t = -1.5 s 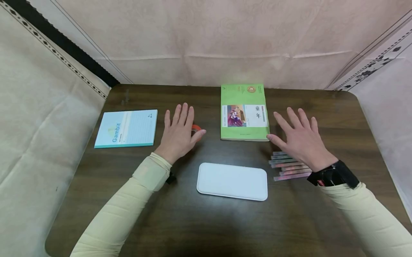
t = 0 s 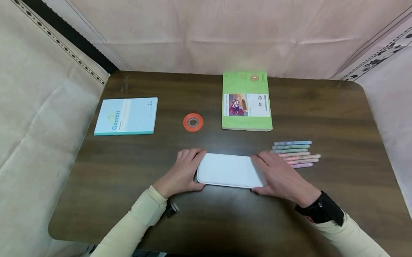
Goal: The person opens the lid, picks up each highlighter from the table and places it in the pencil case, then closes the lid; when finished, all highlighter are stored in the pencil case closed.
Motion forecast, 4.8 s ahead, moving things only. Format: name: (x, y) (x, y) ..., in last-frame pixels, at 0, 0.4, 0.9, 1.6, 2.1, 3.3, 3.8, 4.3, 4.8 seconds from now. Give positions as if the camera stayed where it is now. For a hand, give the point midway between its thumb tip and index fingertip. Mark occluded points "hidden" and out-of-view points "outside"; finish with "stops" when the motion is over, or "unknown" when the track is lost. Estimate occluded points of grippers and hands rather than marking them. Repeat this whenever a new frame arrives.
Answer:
white pencil case: (232, 171) (231, 172) (231, 171) (231, 170) (232, 163) (232, 163) (232, 163) (232, 164) (233, 156)
blue highlighter: (293, 143) (293, 143) (293, 143) (293, 143) hidden (292, 143) (296, 129) (253, 152) (241, 153)
left hand: (205, 168) (205, 170) (205, 169) (202, 165) (203, 165) (203, 166) (203, 166) (203, 166) (204, 160)
right hand: (250, 174) (250, 175) (251, 174) (259, 160) (260, 132) (308, 142) (314, 135) (270, 154) (256, 155)

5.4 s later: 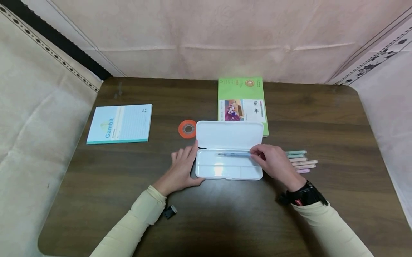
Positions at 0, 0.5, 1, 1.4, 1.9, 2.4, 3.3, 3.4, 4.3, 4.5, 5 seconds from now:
blue highlighter: (236, 155) (233, 163) stops
green highlighter: (289, 153) (289, 153) (289, 153) (286, 152) (285, 150) (271, 150) (233, 159) (233, 160) (232, 156) stops
right hand: (249, 156) (254, 153) (299, 145) (304, 152) (303, 152) (289, 153) (250, 160) (250, 159) (301, 147) (302, 152) (299, 155)

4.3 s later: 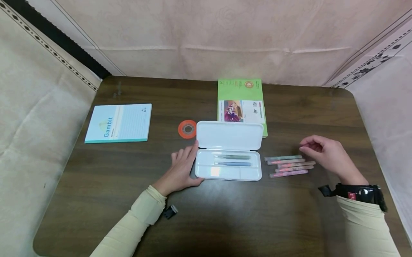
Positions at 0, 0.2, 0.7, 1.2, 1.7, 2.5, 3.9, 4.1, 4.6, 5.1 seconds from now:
pale teal highlighter: (283, 158) (283, 158) (283, 158) (282, 154) (278, 145) (233, 159) stops
right hand: (299, 148) (301, 153) (297, 155) (297, 154) (294, 147) (252, 158) (276, 147) (290, 148) (302, 157) (301, 160)

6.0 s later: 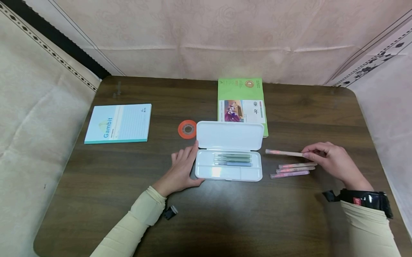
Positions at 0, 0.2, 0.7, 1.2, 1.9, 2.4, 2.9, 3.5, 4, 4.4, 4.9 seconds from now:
peach highlighter: (285, 153) (277, 150) (244, 153) (233, 153) stops
peach highlighter: (297, 165) (297, 165) (297, 165) (297, 165) (297, 165) (297, 165) (297, 165) (297, 166) (297, 165) (297, 164) (292, 155)
right hand: (303, 155) (294, 152) (260, 153) (249, 154) (254, 151) (279, 148) (309, 153) (313, 162) (313, 163) (313, 163) (310, 157)

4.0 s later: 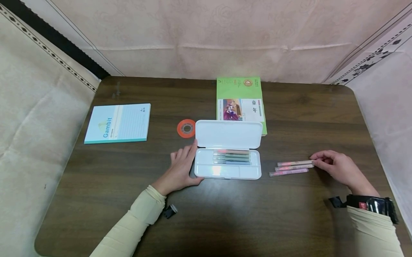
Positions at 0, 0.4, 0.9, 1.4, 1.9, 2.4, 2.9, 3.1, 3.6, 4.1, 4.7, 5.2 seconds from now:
peach highlighter: (295, 163) (295, 161) (291, 153) (258, 152) (234, 158) stops
pink highlighter: (294, 167) (294, 167) (294, 167) (294, 167) (294, 167) (294, 167) (294, 167) (294, 167) (294, 167) (293, 166) (292, 164) (279, 160)
right hand: (311, 160) (311, 161) (308, 155) (276, 153) (250, 158) (249, 158) (256, 155) (268, 153) (306, 156) (308, 164) (308, 165) (296, 162)

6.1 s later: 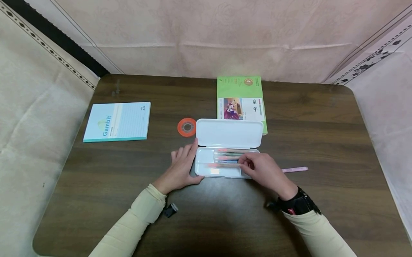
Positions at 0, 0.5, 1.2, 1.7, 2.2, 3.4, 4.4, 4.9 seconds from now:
purple highlighter: (289, 170) (289, 170) (289, 170) (289, 170) (289, 171) (257, 166) (219, 171) (219, 171)
right hand: (238, 167) (243, 165) (291, 160) (312, 167) (302, 169) (271, 167) (232, 172) (232, 172)

